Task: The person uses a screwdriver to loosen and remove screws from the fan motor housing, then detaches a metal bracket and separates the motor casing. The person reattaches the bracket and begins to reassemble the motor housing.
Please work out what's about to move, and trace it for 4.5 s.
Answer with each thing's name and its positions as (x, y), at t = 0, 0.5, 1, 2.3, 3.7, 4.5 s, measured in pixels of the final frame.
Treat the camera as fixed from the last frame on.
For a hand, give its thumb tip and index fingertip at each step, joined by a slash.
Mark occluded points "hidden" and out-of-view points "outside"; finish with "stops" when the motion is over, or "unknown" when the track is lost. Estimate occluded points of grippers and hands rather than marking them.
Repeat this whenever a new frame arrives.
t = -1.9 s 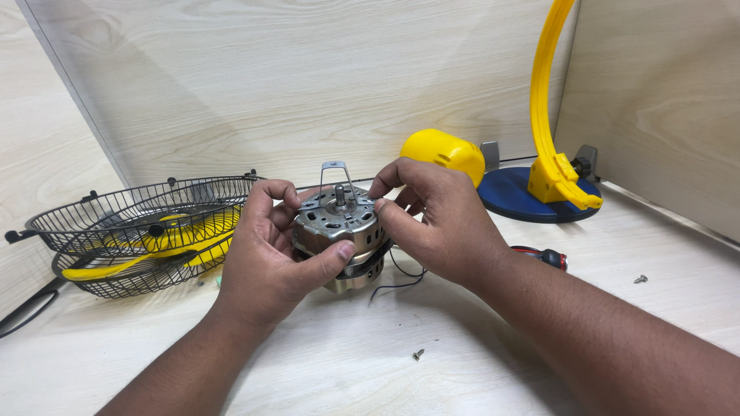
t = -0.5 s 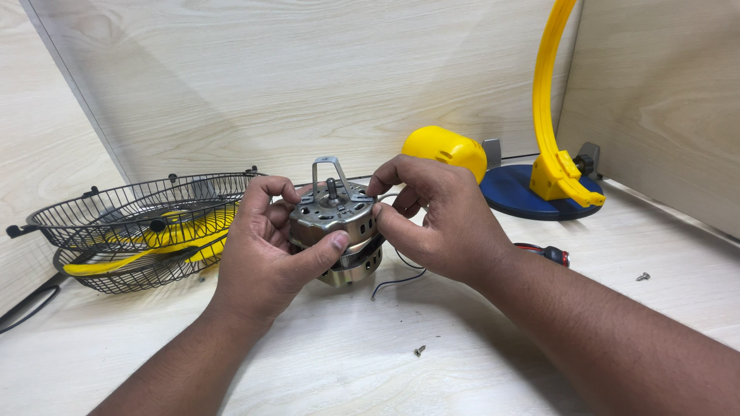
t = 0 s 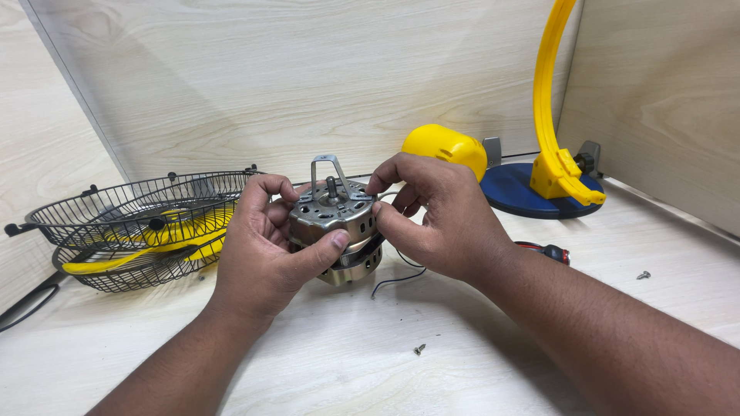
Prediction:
right hand: (380, 211)/(376, 196) (382, 209)/(378, 195) (382, 210)/(378, 194) (380, 208)/(378, 193) (381, 208)/(377, 190) (407, 181)/(406, 174)

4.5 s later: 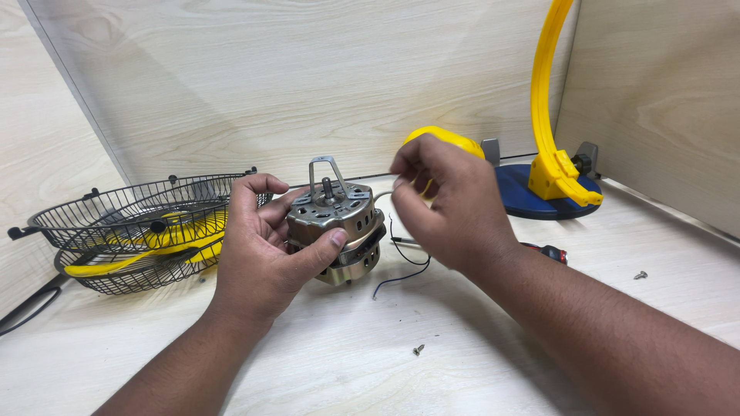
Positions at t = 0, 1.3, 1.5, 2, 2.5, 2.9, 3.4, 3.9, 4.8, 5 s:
left hand: (337, 235)/(285, 187) (344, 231)/(293, 187) (342, 231)/(292, 187) (345, 231)/(295, 188) (344, 232)/(297, 189) (344, 232)/(296, 189) (349, 234)/(293, 191) (352, 231)/(293, 203) stops
right hand: (404, 183)/(403, 177) (436, 223)/(427, 204) (440, 231)/(425, 217) (482, 227)/(449, 212) (468, 205)/(452, 201) (462, 202)/(451, 196) (461, 187)/(451, 179) (372, 148)/(350, 145) (175, 322)/(163, 330) (161, 330)/(151, 336)

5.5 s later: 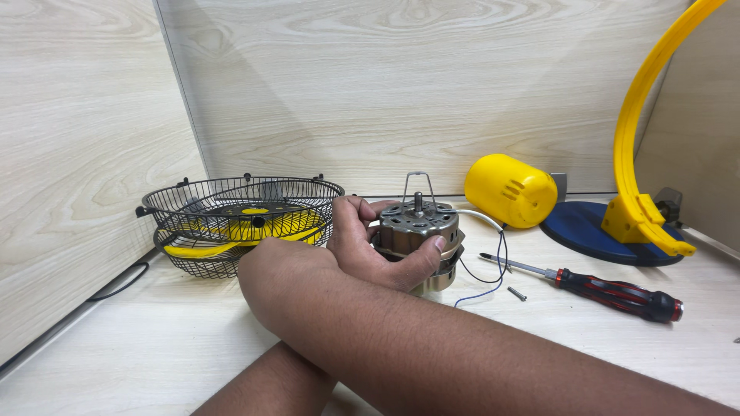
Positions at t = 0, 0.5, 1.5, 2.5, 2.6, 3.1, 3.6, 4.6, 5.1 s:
metal fan motor with wires: (419, 242) (439, 218) (414, 241) (420, 243) (422, 243) (420, 244) (426, 245) stops
U-shaped metal bracket: (417, 188) hidden hidden (429, 165) (437, 175) (421, 186) stops
left hand: (435, 246)/(380, 210) (441, 250)/(397, 197) (446, 251)/(384, 189) (443, 253)/(361, 163) (446, 253)/(367, 160) (444, 256)/(403, 201) (444, 252)/(434, 200) (443, 252)/(438, 203) (443, 254)/(441, 212)
right hand: (252, 309)/(240, 310) (271, 182)/(260, 172) (396, 229)/(398, 230) (467, 183)/(500, 188) (472, 194)/(495, 201) (452, 202)/(479, 213) (464, 188)/(471, 210) (456, 204)/(448, 204) (464, 187)/(457, 190)

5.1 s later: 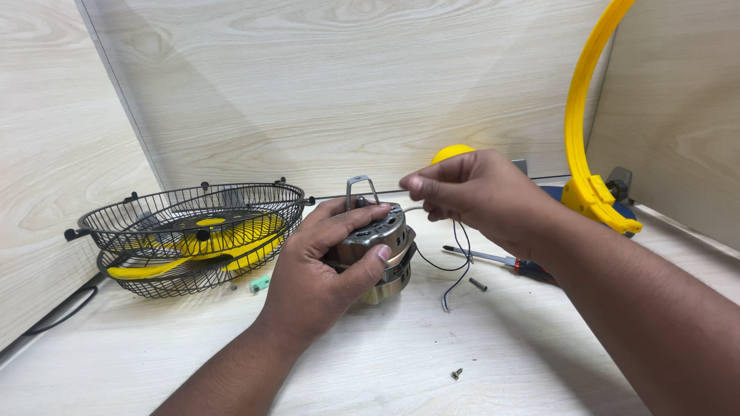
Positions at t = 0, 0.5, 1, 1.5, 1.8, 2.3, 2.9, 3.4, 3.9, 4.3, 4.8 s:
U-shaped metal bracket: (361, 190) (359, 189) (361, 189) (366, 191) (365, 189) (369, 190) (370, 190) (373, 193) stops
right hand: (412, 185)/(409, 189) (419, 174)/(408, 176) (403, 199)/(394, 189) (409, 210)/(396, 198) (403, 208)/(392, 195) (408, 211)/(393, 200) (409, 214)/(397, 202) (404, 217)/(402, 205) (415, 222)/(406, 215) (412, 221)/(413, 217) (402, 209)/(404, 215)

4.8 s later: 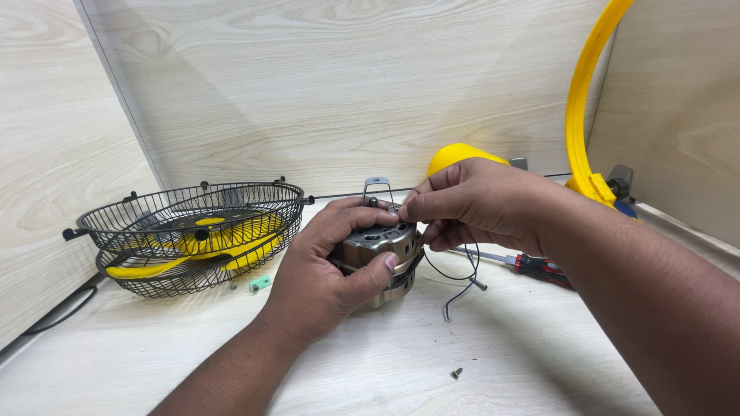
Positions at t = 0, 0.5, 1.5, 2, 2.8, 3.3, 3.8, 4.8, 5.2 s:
metal fan motor with wires: (382, 254) (378, 252) (379, 253) (380, 253) (379, 253) (379, 253) (376, 273) (370, 242) (373, 243)
U-shaped metal bracket: (377, 191) (370, 189) (372, 190) (373, 190) (372, 189) (370, 190) (364, 189) (352, 189) (360, 187)
left hand: (395, 266)/(394, 223) (392, 259)/(387, 221) (392, 259)/(390, 222) (396, 260)/(393, 220) (393, 259)/(389, 222) (393, 258)/(389, 222) (404, 264)/(388, 237) (389, 242)/(376, 215) (391, 248)/(380, 213)
right hand: (403, 207)/(405, 214) (399, 209)/(413, 215) (402, 207)/(404, 213) (398, 209)/(410, 215) (406, 210)/(401, 207) (396, 207)/(397, 206) (283, 196)/(288, 185) (257, 338)/(258, 327) (195, 334)/(193, 326)

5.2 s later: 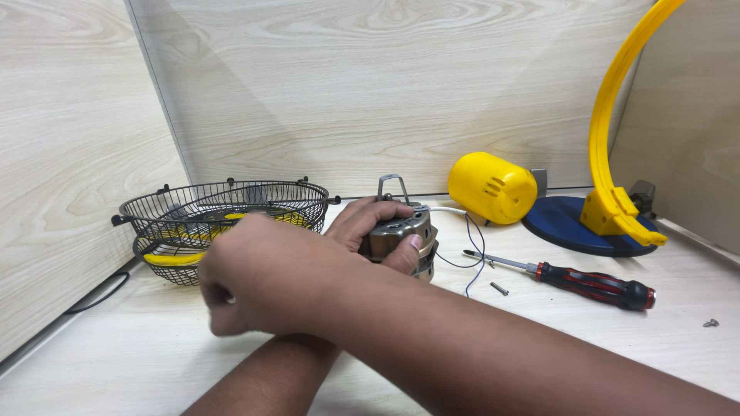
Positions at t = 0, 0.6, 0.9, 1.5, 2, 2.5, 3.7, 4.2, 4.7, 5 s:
metal fan motor with wires: (402, 242) (408, 247) (410, 247) (408, 248) (411, 249) stops
U-shaped metal bracket: (392, 187) (401, 185) (404, 185) (403, 186) (405, 186) (404, 186) (412, 188) stops
left hand: (420, 247)/(410, 212) (424, 247)/(420, 218) (427, 249)/(422, 219) (426, 250)/(421, 219) (430, 251)/(423, 219) (428, 252)/(423, 220) (434, 255)/(428, 221) stops
right hand: (235, 318)/(233, 311) (450, 176)/(448, 163) (447, 200)/(444, 188) (447, 213)/(443, 193) (439, 205)/(453, 195) (447, 211)/(456, 203) (445, 210)/(453, 195) (450, 210)/(464, 195) stops

